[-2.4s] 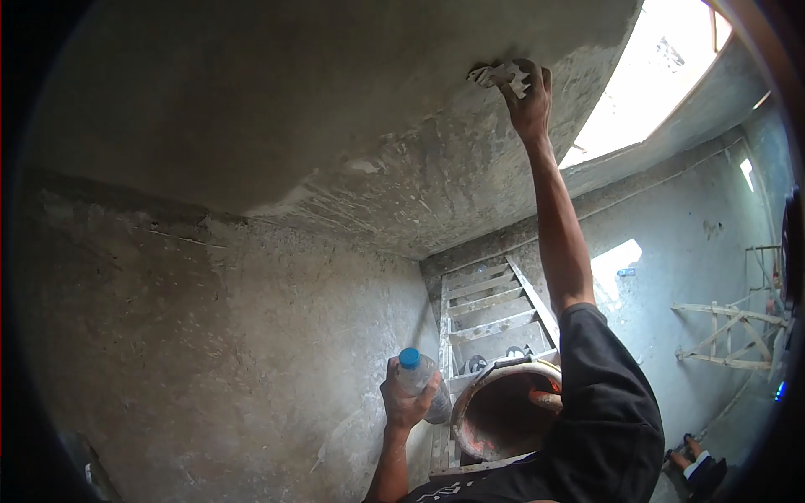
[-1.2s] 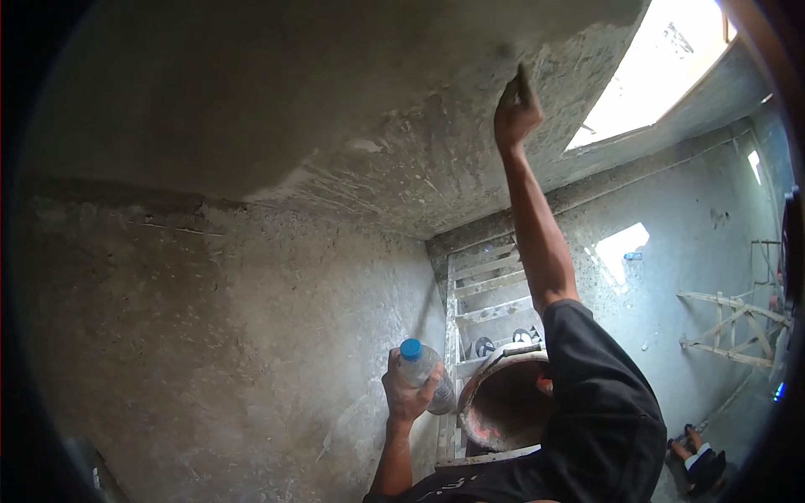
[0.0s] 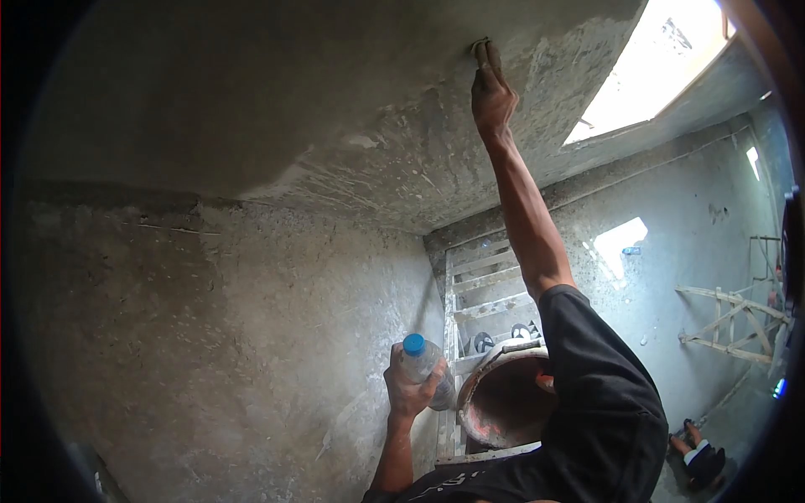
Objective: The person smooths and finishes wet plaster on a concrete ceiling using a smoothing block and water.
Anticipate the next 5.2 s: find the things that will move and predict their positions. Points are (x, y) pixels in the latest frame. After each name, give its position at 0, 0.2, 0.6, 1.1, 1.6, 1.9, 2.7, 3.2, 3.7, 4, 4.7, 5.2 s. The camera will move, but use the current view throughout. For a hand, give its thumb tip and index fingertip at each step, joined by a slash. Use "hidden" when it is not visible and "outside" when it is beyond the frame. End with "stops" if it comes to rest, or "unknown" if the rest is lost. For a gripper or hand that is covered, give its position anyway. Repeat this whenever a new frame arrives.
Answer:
small cement-stained smoothing pad: (481, 52) (494, 74) (466, 65) (464, 62) (467, 60) (486, 77) (474, 88) (511, 275) (545, 350) (525, 360) (558, 331) (575, 321)
clear plastic bottle with blue cap: (425, 371) (426, 371) (425, 371) (424, 370) (423, 370) (421, 370) (424, 368) (414, 398) (461, 458) (461, 450) (482, 416) (493, 403)
left hand: (442, 362)/(421, 352) (443, 362)/(420, 353) (441, 361)/(421, 351) (441, 361)/(419, 352) (440, 361)/(418, 351) (438, 361)/(416, 350) (440, 360)/(419, 350) (430, 385)/(404, 375) (492, 447)/(462, 425) (497, 440)/(467, 403) (523, 406)/(515, 367) (531, 399)/(527, 354)
right hand: (486, 70)/(483, 46) (494, 92)/(492, 68) (463, 83)/(462, 62) (467, 85)/(462, 68) (469, 81)/(463, 69) (487, 93)/(486, 83) (477, 106)/(474, 95) (514, 270)/(506, 261) (549, 356)/(549, 343) (526, 364)/(520, 352) (552, 342)/(551, 313) (579, 316)/(576, 305)

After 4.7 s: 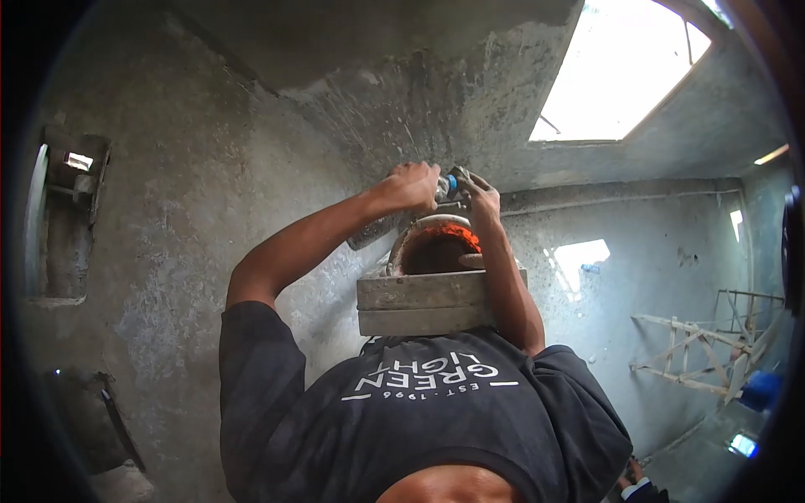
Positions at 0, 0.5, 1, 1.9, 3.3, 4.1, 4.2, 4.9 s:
small cement-stained smoothing pad: (467, 180) (480, 176) (587, 243) (388, 37) (363, 57) (341, 56) (336, 50) (359, 81)
clear plastic bottle with blue cap: (400, 214) (408, 193) (384, 175) (341, 200) stops
left hand: (431, 206)/(428, 177) (435, 192)/(434, 160) (406, 167)/(385, 147) (356, 194)/(338, 188) (361, 198)/(344, 191) stops
right hand: (459, 179)/(463, 171) (480, 167)/(482, 167) (588, 262)/(587, 256) (389, 43)/(384, 36) (371, 63)/(361, 60) (350, 63)/(334, 58) (349, 60)/(333, 54) (364, 85)/(350, 82)

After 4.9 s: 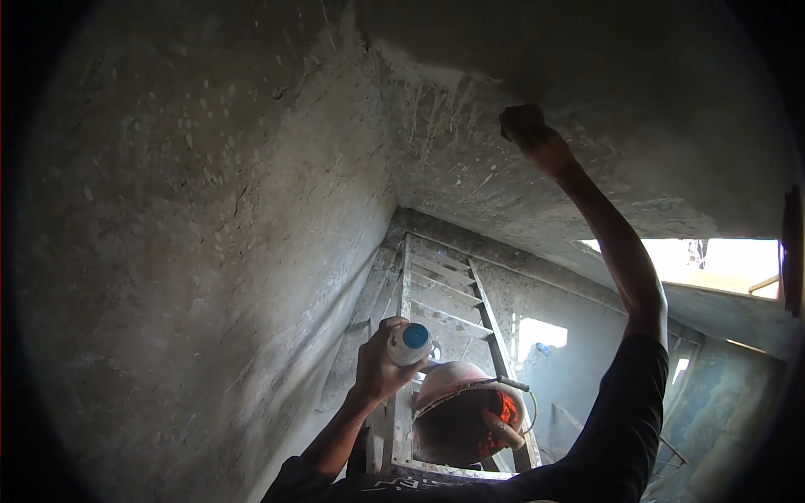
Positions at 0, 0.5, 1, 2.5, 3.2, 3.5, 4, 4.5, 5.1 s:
small cement-stained smoothing pad: (517, 122) (559, 95) (555, 93) (509, 132) (478, 210) (472, 269) (496, 326) (599, 378) (585, 392)
clear plastic bottle with blue cap: (407, 347) (404, 350) (401, 350) (402, 352) (403, 345) (408, 355) (426, 389) (436, 457) (416, 479)
left hand: (428, 352)/(407, 323) (424, 357)/(402, 326) (421, 358)/(400, 327) (421, 358)/(398, 326) (423, 350)/(403, 324) (441, 343)/(420, 309) (470, 377)/(440, 329) (470, 449)/(444, 422) (438, 474)/(404, 462)
right hand: (517, 132)/(506, 115) (552, 112)/(542, 92) (542, 102)/(534, 83) (512, 135)/(495, 126) (488, 203)/(480, 194) (487, 257)/(478, 254) (497, 327)/(495, 313) (596, 367)/(599, 367) (584, 393)/(585, 389)

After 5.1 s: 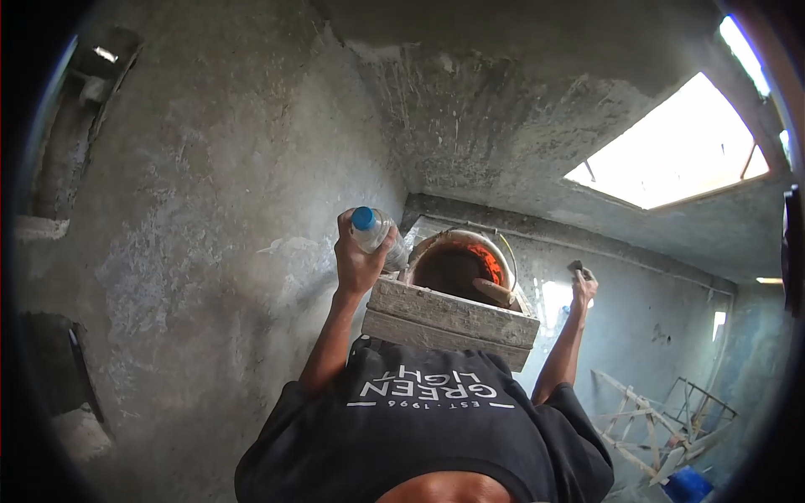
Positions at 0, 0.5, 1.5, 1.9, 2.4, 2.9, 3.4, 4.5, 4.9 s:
small cement-stained smoothing pad: (579, 270) (533, 243) (493, 244) (493, 237) (457, 113) (433, 40) (426, 47) (436, 55) (422, 61)
clear plastic bottle with blue cap: (379, 240) (379, 266) (394, 259) (393, 260) (395, 253) (398, 248) (399, 251) (398, 244) (401, 254)
left hand: (394, 232)/(366, 214) (401, 258)/(374, 244) (415, 258)/(391, 240) (413, 260)/(389, 243) (414, 261)/(391, 239) (416, 270)/(393, 239) (413, 275)/(394, 247) (400, 271)/(395, 247) (414, 277)/(394, 247)
right hand: (577, 270)/(578, 268) (527, 242)/(530, 241) (484, 240)/(493, 240) (494, 238)/(497, 227) (461, 104)/(454, 101) (431, 41)/(432, 40) (428, 47)/(430, 47) (435, 51)/(439, 45) (421, 56)/(421, 53)

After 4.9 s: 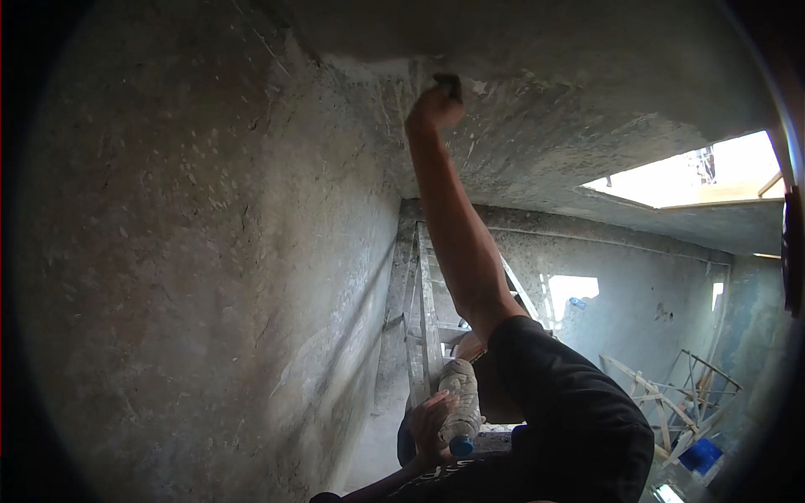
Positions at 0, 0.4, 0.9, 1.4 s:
small cement-stained smoothing pad: (449, 86) (486, 73) (459, 31) (473, 34)
right hand: (448, 79)/(444, 71) (481, 68)/(481, 69) (460, 46)/(453, 24) (481, 50)/(462, 29)

